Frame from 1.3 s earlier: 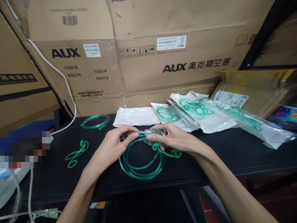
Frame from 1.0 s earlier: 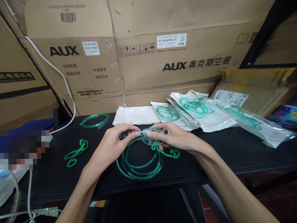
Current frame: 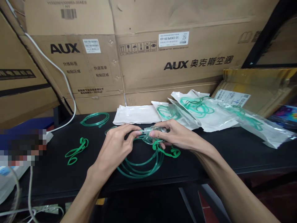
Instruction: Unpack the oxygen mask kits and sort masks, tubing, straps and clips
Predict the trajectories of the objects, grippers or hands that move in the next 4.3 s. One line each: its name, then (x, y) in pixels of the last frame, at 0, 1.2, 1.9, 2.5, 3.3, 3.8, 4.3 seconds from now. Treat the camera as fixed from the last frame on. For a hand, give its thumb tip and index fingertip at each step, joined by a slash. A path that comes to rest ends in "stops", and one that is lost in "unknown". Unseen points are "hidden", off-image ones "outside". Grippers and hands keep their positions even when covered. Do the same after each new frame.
left hand: (137, 131)/(143, 131) (141, 131)/(143, 128) (139, 131)/(143, 132) (138, 134)/(142, 138) (143, 135)/(144, 133) (141, 132)/(143, 130) (138, 132)/(143, 133)
right hand: (148, 133)/(154, 140) (148, 132)/(154, 137) (149, 135)/(156, 141) (148, 139)/(150, 140) (149, 137)/(148, 136) (147, 135)/(155, 141) (149, 137)/(153, 143)

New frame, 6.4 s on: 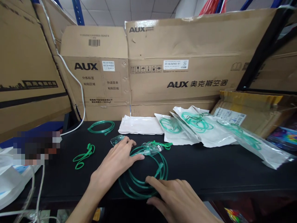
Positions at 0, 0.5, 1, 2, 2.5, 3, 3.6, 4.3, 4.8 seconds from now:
oxygen mask with green tubing and strap: (147, 166) (148, 171) (149, 138) (157, 138) (151, 150) (160, 146) (169, 137) stops
left hand: (143, 154)/(137, 148) (137, 159)/(135, 159) (140, 135)/(139, 130) (148, 145)/(150, 147) (136, 130)/(134, 129) (110, 120)/(112, 126) (140, 137)/(139, 135) (146, 134)/(149, 130) (138, 131)/(138, 134)
right hand: (154, 201)/(146, 183) (166, 201)/(159, 201) (162, 145)/(165, 145) (147, 138)/(147, 143) (140, 151)/(145, 157) (149, 139)/(155, 143) (161, 130)/(165, 133) (161, 131)/(164, 134) (163, 129)/(167, 134)

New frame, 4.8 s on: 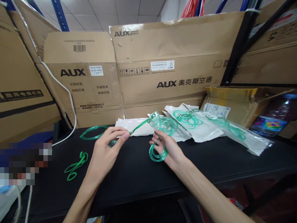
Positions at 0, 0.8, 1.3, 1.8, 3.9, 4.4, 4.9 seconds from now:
oxygen mask with green tubing and strap: (160, 136) (159, 136) (156, 140) (173, 127) hidden hidden (167, 187)
white and clear packaging pouch: (133, 126) (133, 126) (133, 126) (134, 126) (144, 154) (142, 152) (145, 153)
left hand: (128, 134)/(129, 137) (143, 140)/(146, 145) (149, 145)/(148, 148) (146, 135)/(147, 132) (148, 182)/(157, 177) (147, 174)/(155, 170) (151, 161)/(156, 162)
right hand: (153, 129)/(158, 134) (152, 128)/(156, 134) (149, 134)/(151, 137) (162, 122)/(165, 124) unknown

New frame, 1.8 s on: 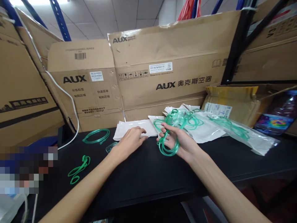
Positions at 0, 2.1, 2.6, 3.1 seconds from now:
oxygen mask with green tubing and strap: (172, 129) hidden hidden (168, 190)
white and clear packaging pouch: (135, 129) (143, 158) stops
left hand: (147, 137)/(147, 134) (148, 185)/(158, 180) (148, 177)/(156, 173) (151, 164)/(156, 164)

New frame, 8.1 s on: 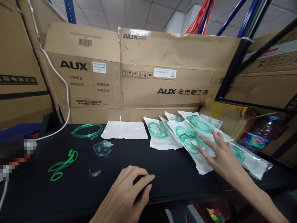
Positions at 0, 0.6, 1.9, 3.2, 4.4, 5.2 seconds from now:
clear green mask without strap: (103, 148) (103, 148) (127, 153) (131, 148) (134, 151) (135, 151)
small metal nose clip: (95, 173) (95, 173) (115, 152) (123, 143) hidden (128, 146)
left hand: (145, 183)/(155, 177) (146, 183)/(155, 177) (113, 153)/(114, 156) (123, 145)/(117, 151) (131, 143)/(133, 146) (131, 142)/(132, 146)
right hand: (197, 146)/(198, 136) (201, 150)/(197, 142) (128, 155)/(124, 149) (130, 149)/(127, 142) (128, 149)/(124, 140) (128, 150)/(125, 142)

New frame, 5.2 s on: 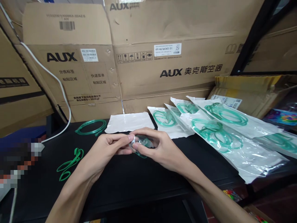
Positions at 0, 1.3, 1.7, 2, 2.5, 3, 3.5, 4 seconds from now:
clear green mask without strap: (142, 146) (143, 138) (143, 141) (143, 136) (143, 134) (143, 136) (143, 137) (147, 140)
small metal nose clip: (133, 141) (133, 129) (133, 130) (134, 127) (135, 130) (136, 129) (137, 131) (140, 133)
left hand: (136, 135)/(138, 139) (133, 130)/(133, 140) (131, 131)/(130, 144) (132, 130)/(135, 137) (130, 131)/(132, 139) (131, 131)/(134, 136) (134, 133)/(138, 129) (136, 133)/(140, 130)
right hand: (134, 145)/(129, 136) (137, 139)/(132, 125) (135, 150)/(131, 137) (137, 146)/(133, 119) (142, 134)/(141, 131) (140, 134)/(140, 127) (141, 133)/(141, 128) (141, 136)/(138, 131)

